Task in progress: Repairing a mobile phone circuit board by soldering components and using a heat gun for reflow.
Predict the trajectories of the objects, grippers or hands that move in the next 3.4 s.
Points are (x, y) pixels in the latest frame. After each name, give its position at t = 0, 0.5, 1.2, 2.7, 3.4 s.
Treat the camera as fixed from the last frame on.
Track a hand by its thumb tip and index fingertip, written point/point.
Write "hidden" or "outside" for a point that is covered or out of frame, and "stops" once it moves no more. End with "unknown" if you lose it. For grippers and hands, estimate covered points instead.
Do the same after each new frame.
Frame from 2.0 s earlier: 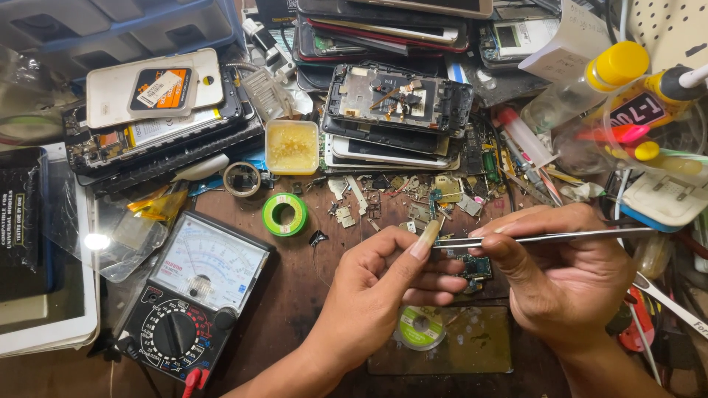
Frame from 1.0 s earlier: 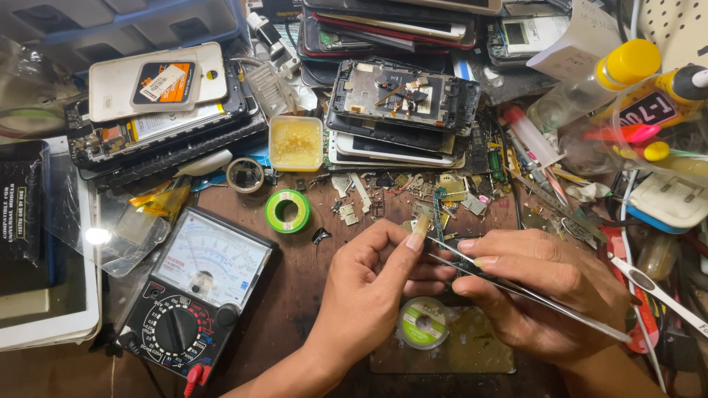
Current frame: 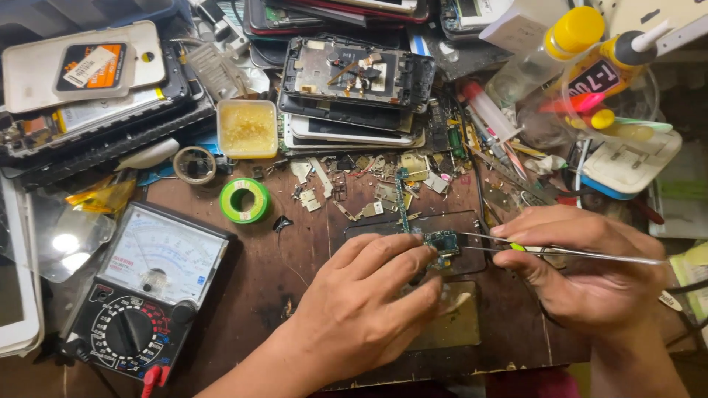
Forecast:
metal tweezers: (564, 252) (543, 254) (526, 254) (527, 256) (543, 317)
left hand: (439, 295)/(435, 283) (438, 307)/(421, 280) (435, 303)/(421, 281) (439, 304)/(418, 283) (483, 376)/(478, 279)
right hand: (493, 251)/(514, 238) (481, 258)/(502, 242) (469, 263)/(487, 243) (468, 266)/(486, 243) (489, 317)/(498, 294)

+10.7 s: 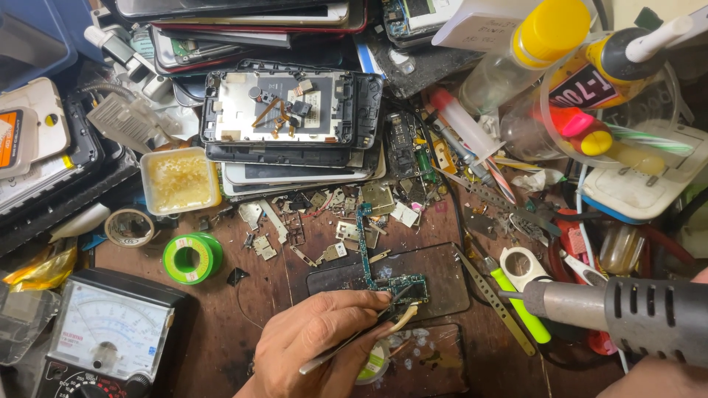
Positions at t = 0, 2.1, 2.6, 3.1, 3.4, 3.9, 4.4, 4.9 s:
metal tweezers: (352, 337) (338, 335) (340, 334) (334, 333) (341, 327) (340, 334) (337, 347) (339, 347)
black heat gun: hidden hidden hidden (666, 341) (659, 353) (648, 336) (665, 353) (665, 378)
left hand: (394, 322)/(375, 318) (374, 325)/(362, 320) (378, 321)/(366, 317) (379, 315)/(360, 315) (385, 308)/(368, 311) (380, 319)/(363, 314) (371, 348)/(359, 336) (372, 350)/(361, 332)

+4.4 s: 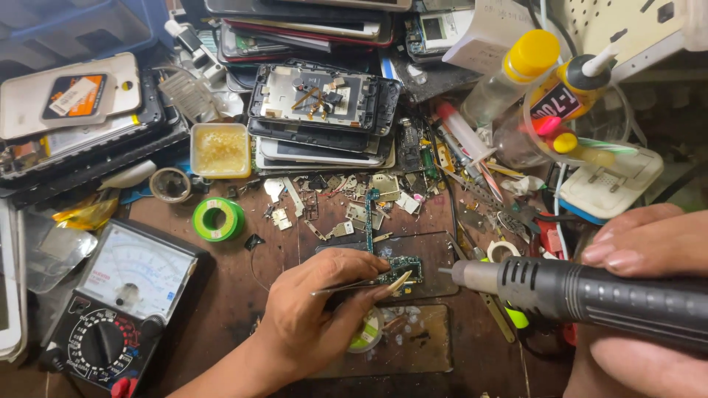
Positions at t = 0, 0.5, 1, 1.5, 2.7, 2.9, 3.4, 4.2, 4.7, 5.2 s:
metal tweezers: (354, 285) (355, 285) (338, 272) (330, 263) (338, 268) (330, 261) (331, 262) (335, 268) (327, 264) (324, 262)
black heat gun: (625, 303) (617, 291) (601, 299) (654, 244) (630, 277) (625, 281) (629, 276) (620, 275) (621, 274) (608, 280)
left hand: (382, 290)/(373, 277) (384, 290)/(376, 272) (370, 281)/(359, 269) (362, 278)/(350, 265) (376, 276)/(364, 267) (373, 271)/(354, 263) (372, 272)/(356, 264) (377, 274)/(360, 268) (368, 269)/(353, 264) (367, 269)/(352, 263)
right hand: (586, 351)/(615, 256) outside/(599, 255) (684, 374)/(629, 214) (641, 298)/(575, 189) (612, 346)/(509, 247) (608, 347)/(502, 251) (600, 340)/(502, 252) (589, 334)/(501, 255) (589, 326)/(510, 253) (569, 333)/(497, 262)

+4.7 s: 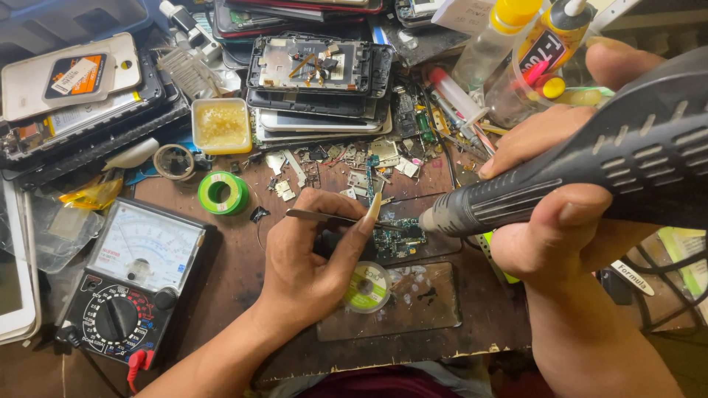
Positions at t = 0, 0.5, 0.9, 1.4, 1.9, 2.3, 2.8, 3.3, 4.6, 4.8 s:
metal tweezers: (330, 219) (327, 217) (343, 227) (344, 227) (342, 226) (343, 227) (342, 227) (344, 234) stops
black heat gun: (603, 164) (592, 170) (593, 159) (588, 164) (594, 160) (594, 158) (595, 158) (593, 165) (598, 156) (598, 157)
left hand: (370, 221)/(354, 218) (369, 221)/(353, 217) (377, 231)/(369, 224) (379, 231)/(371, 225) (378, 229)/(367, 222) (378, 230)/(366, 224) (377, 230)/(366, 223) (381, 234)/(365, 232) stops
right hand: (575, 196)/(503, 180) (557, 203)/(491, 189) (560, 188)/(496, 185) (558, 196)/(495, 189) (564, 190)/(503, 192) (562, 186)/(504, 187) (564, 184)/(518, 178) (560, 196)/(514, 170) (566, 182)/(506, 185) (564, 181)/(509, 181)

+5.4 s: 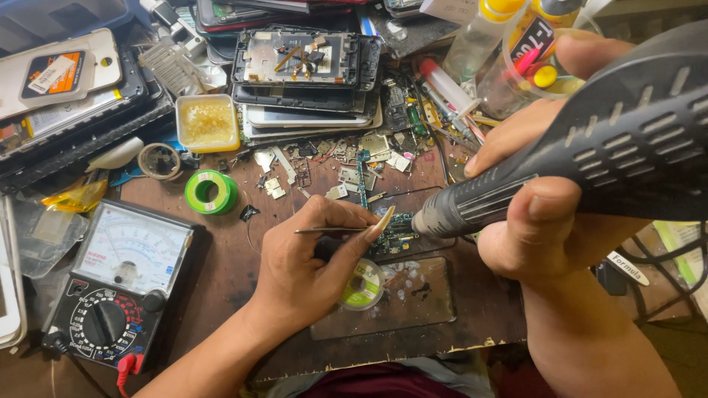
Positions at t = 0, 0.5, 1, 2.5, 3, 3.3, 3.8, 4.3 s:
black heat gun: (592, 149) (603, 150) (642, 150) (605, 156) (609, 158) (626, 149) (615, 157) (623, 145)
right hand: (542, 182)/(491, 182) (548, 181)/(497, 184) (547, 184)/(626, 80) (539, 198)/(481, 179) (540, 199)/(494, 173) (555, 180)/(534, 138) (544, 196)/(550, 124) (555, 174)/(496, 174)

